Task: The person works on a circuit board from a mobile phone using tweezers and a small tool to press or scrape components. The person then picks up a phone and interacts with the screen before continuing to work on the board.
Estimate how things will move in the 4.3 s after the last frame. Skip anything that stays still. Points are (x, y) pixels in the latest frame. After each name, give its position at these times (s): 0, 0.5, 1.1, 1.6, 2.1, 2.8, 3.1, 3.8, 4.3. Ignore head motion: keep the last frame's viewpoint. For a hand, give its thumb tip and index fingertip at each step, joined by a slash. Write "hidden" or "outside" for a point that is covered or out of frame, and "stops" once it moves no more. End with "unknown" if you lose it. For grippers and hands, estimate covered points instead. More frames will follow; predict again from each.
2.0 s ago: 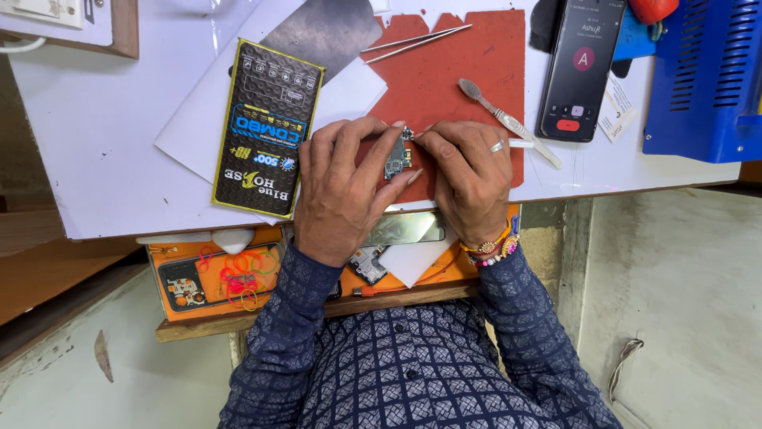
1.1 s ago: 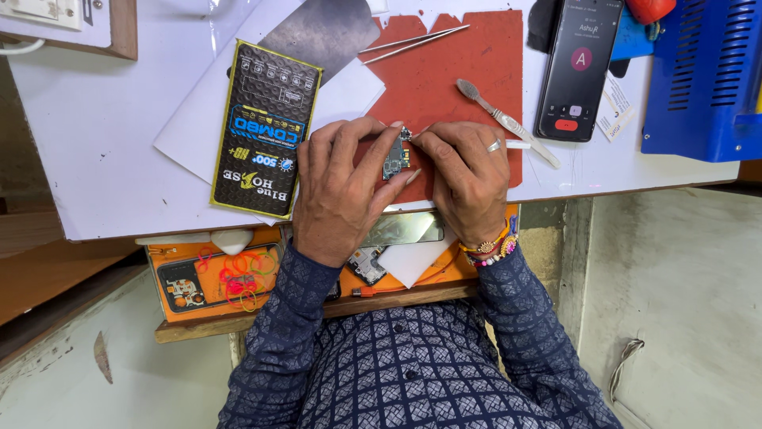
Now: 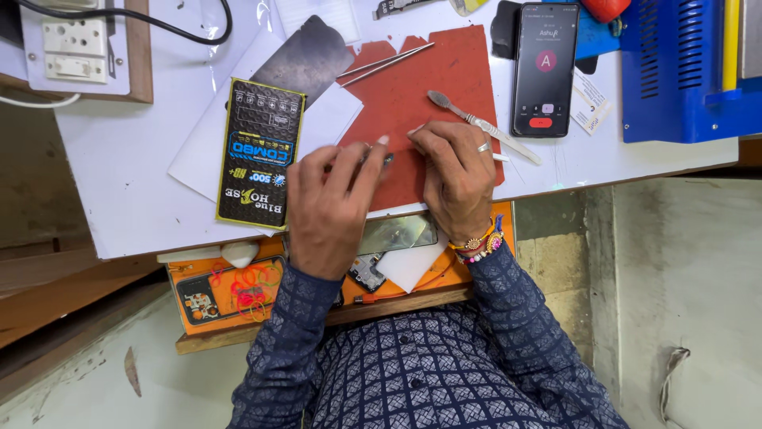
small phone circuit board: (377, 158) (388, 165) (376, 181) (374, 173) (374, 174) (377, 167) stops
flat silver scalpel tool: (458, 145) (468, 146) (459, 141) (456, 144) (455, 172) (483, 189) (459, 173) (454, 119) (450, 120)
left hand: (376, 189)/(377, 144) (382, 183)/(378, 144) (382, 195)/(367, 165) (389, 188)/(359, 143) (377, 203)/(363, 142) (388, 200)/(360, 144) (387, 197)/(364, 143) (382, 189)/(371, 141) (384, 188)/(372, 144)
right hand: (431, 150)/(418, 133) (437, 148)/(427, 131) (426, 148)/(418, 135) (426, 160)/(413, 148) (460, 163)/(444, 145) (433, 167)/(427, 147) (411, 161)/(410, 147) (408, 156)/(413, 136) (405, 157)/(409, 139)

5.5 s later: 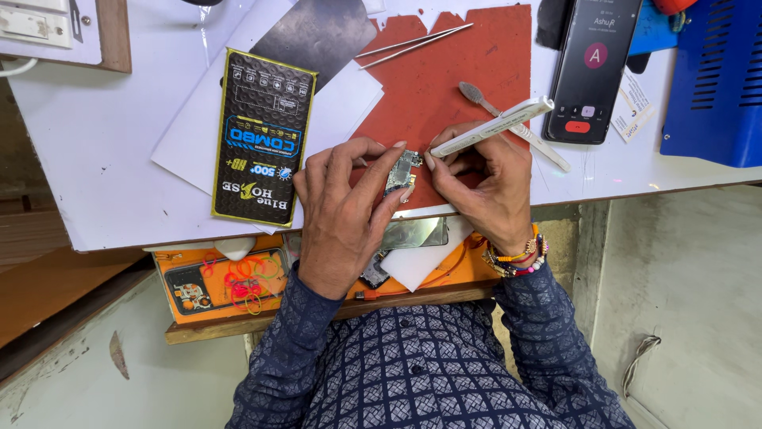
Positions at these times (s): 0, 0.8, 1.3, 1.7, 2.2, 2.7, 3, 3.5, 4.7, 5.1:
small phone circuit board: (402, 173) (402, 174) (403, 173) (402, 174) (403, 176) (407, 165) (408, 172) (401, 151) stops
flat silver scalpel tool: (488, 129) (485, 133) (488, 131) (483, 136) (486, 136) (541, 153) (548, 164) (535, 214) (482, 180) (491, 179)
left hand: (408, 197)/(400, 146) (408, 197)/(400, 147) (407, 197)/(400, 147) (408, 196)/(400, 147) (408, 197)/(400, 148) (399, 193)/(398, 145) (380, 196)/(407, 150) (393, 169)/(391, 130) (387, 178)/(411, 140) (393, 179)/(409, 137)
right hand: (431, 161)/(438, 142) (431, 162)/(438, 143) (432, 163)/(439, 145) (430, 163)/(438, 145) (433, 162)/(441, 145) (463, 163)/(467, 156) (495, 172)/(495, 166) (491, 210)/(514, 162) (442, 190)/(431, 174) (460, 185)/(446, 172)

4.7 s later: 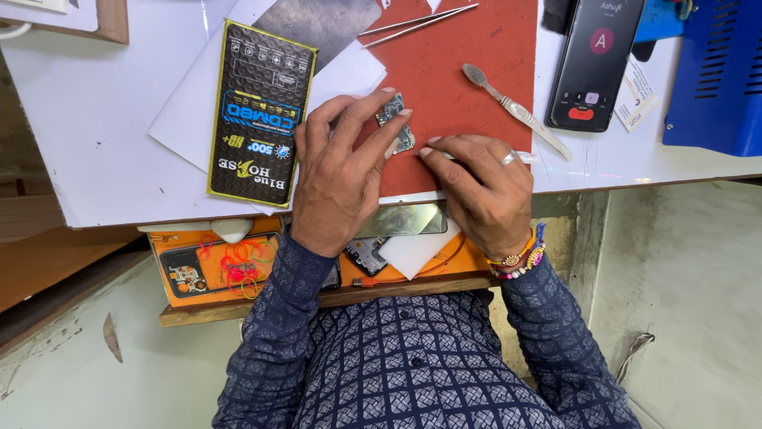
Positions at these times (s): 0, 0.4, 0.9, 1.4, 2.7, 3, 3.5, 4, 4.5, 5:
small phone circuit board: (395, 123) (397, 123) (400, 133) (400, 135) (405, 137) stops
flat silver scalpel tool: (479, 156) (488, 155) hidden hidden (471, 181) (470, 182) (472, 183) hidden hidden hidden
left hand: (384, 155)/(408, 115) (389, 156)/(406, 111) (392, 151)/(404, 108) (393, 153)/(403, 113) (401, 149)/(400, 114) stops
right hand: (438, 168)/(428, 149) (457, 164)/(443, 148) (438, 170)/(433, 155) (447, 163)/(438, 149) (426, 180)/(422, 161) stops

